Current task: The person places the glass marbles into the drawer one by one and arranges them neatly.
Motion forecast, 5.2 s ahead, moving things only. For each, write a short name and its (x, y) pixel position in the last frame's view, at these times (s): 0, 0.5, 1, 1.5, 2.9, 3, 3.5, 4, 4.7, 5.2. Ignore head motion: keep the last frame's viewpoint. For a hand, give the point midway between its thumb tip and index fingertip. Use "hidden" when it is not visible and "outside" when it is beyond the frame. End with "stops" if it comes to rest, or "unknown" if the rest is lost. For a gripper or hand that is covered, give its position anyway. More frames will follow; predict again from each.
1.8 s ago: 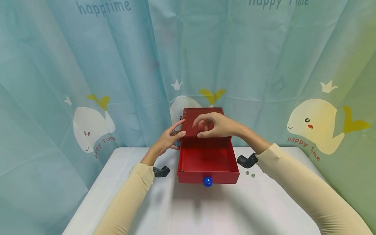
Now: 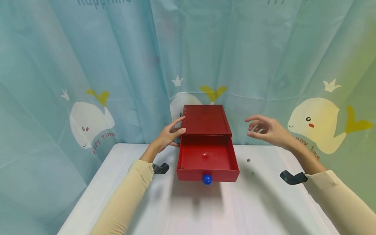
greenish glass marble: (253, 173) (253, 173) (253, 173) (253, 173) (253, 173) (253, 173) (252, 173) (252, 173) (252, 173) (253, 162)
right hand: (247, 130) (251, 146) (251, 158) (252, 166) (252, 175) (253, 175) (253, 175) (253, 175) (253, 175) (253, 164)

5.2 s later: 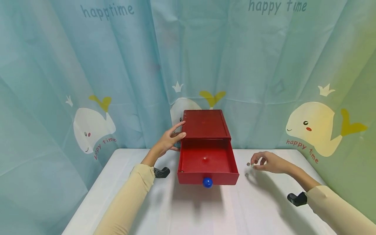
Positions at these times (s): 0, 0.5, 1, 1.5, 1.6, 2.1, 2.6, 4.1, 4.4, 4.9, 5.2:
greenish glass marble: (252, 165) (254, 153) (257, 138) (257, 125) (257, 124) (249, 121) (231, 123) (193, 134) (193, 134) (184, 165) (184, 165)
right hand: (253, 168) (256, 156) (259, 142) (259, 128) (259, 128) (251, 125) (233, 125) (196, 136) stops

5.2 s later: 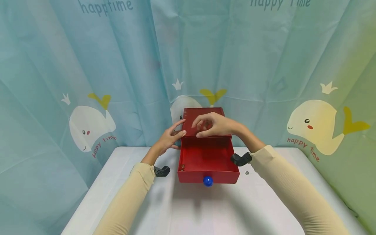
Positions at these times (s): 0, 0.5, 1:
right hand: (196, 133) (202, 127) (217, 122)

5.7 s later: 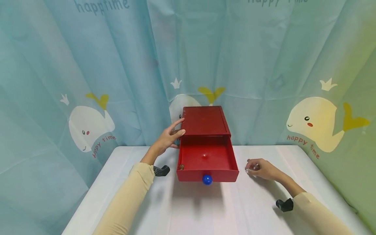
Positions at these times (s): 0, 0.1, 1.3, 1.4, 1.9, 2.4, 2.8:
clear glass marble: (247, 170) (247, 169) (249, 162) (248, 160) (250, 146) (252, 133) (249, 126)
right hand: (247, 172) (248, 172) (249, 164) (249, 163) (251, 150) (252, 137) (250, 130)

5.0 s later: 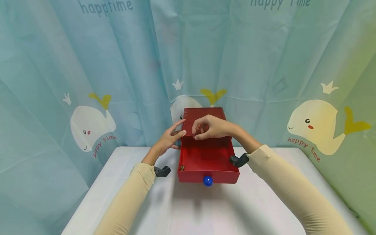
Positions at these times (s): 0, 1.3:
right hand: (194, 138) (197, 131)

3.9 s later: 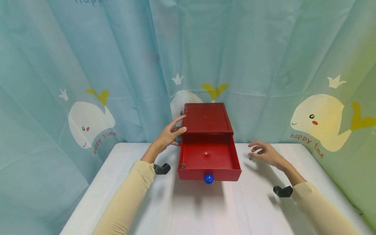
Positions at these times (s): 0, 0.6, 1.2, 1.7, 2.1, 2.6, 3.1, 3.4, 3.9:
dark glass marble: (250, 158) (250, 158) (250, 158) (251, 159) (251, 158) (251, 157) (253, 148) (253, 141) (252, 134)
right hand: (249, 152) (250, 158) (250, 160) (251, 160) (251, 160) (251, 159) (253, 150) (253, 144) (253, 137)

